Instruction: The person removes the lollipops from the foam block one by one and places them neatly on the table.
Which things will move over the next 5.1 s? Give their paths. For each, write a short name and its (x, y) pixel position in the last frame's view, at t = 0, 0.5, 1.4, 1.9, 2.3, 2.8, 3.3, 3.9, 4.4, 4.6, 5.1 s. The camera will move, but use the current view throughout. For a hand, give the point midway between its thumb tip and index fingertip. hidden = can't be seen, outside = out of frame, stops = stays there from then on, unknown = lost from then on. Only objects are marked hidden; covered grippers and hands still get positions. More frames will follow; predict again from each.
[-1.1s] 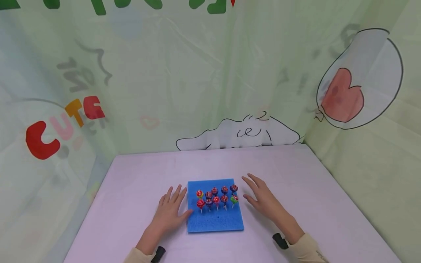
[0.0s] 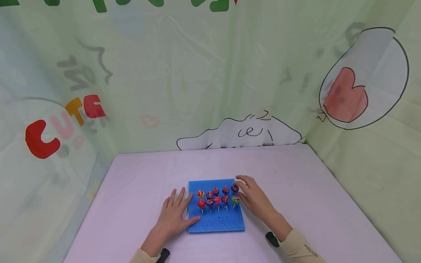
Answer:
purple lollipop: (235, 189) (235, 187) (239, 180) (246, 187) (249, 194) (249, 197) stops
right hand: (245, 189) (244, 187) (249, 180) (256, 187) (259, 194) (259, 197) (259, 198) (258, 196) (254, 193) (250, 193) (245, 198)

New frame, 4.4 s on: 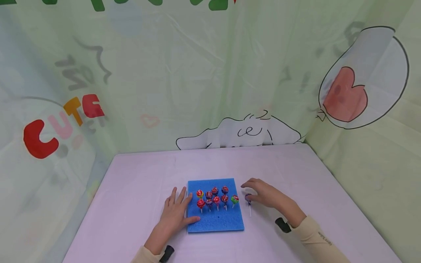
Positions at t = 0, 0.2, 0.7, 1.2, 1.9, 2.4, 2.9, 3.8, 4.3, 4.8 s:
green lollipop: (235, 200) (235, 200) (235, 200) (235, 200) (235, 199) (234, 199) (234, 197) (236, 197) (241, 202) (248, 198)
right hand: (253, 193) (249, 193) (244, 198) (244, 199) (244, 201) (244, 200) (244, 197) (246, 197) (251, 201) (258, 198)

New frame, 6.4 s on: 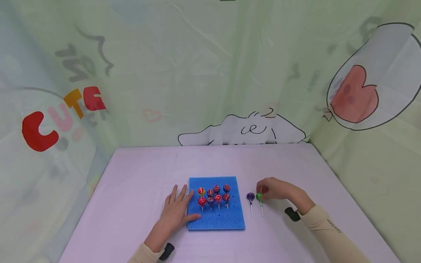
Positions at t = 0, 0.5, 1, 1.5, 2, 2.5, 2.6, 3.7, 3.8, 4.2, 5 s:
right hand: (268, 197) (268, 197) (266, 195) (262, 192) (252, 188) (242, 190) (241, 190) (236, 190) (237, 190) (238, 186) (241, 187)

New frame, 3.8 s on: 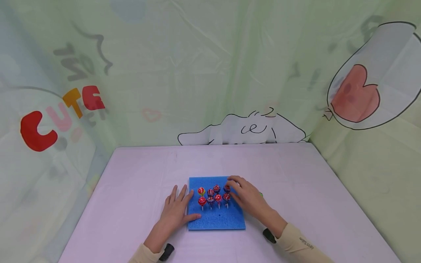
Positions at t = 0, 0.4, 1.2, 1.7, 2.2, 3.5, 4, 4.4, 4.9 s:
purple lollipop: (227, 188) (229, 185) (232, 186) (235, 190) (237, 192) (259, 193) (265, 194) stops
right hand: (237, 189) (238, 186) (242, 187) (245, 191) (247, 192) (268, 193) (274, 195) stops

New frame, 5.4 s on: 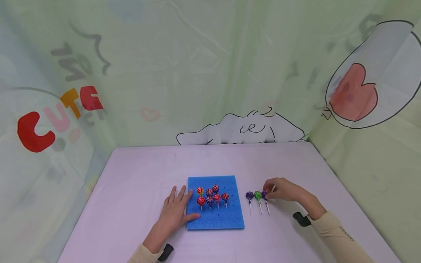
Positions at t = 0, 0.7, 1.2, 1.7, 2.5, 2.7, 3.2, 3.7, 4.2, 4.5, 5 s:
right hand: (274, 195) (270, 194) (260, 192) (250, 191) (235, 198) (235, 198) (235, 198) (236, 197) (237, 194) (237, 193) (236, 196)

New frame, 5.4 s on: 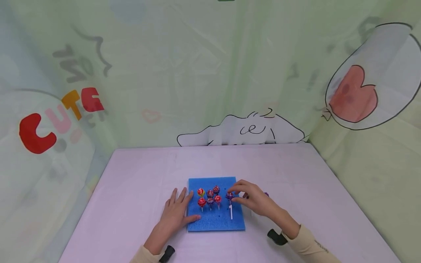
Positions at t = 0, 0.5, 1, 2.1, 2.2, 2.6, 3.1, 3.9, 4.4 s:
purple lollipop: (230, 196) (235, 196) (242, 198) (263, 196) (265, 195) (270, 195) (274, 197) stops
right hand: (239, 197) (245, 196) (251, 197) (273, 194) (275, 194) (280, 193) stops

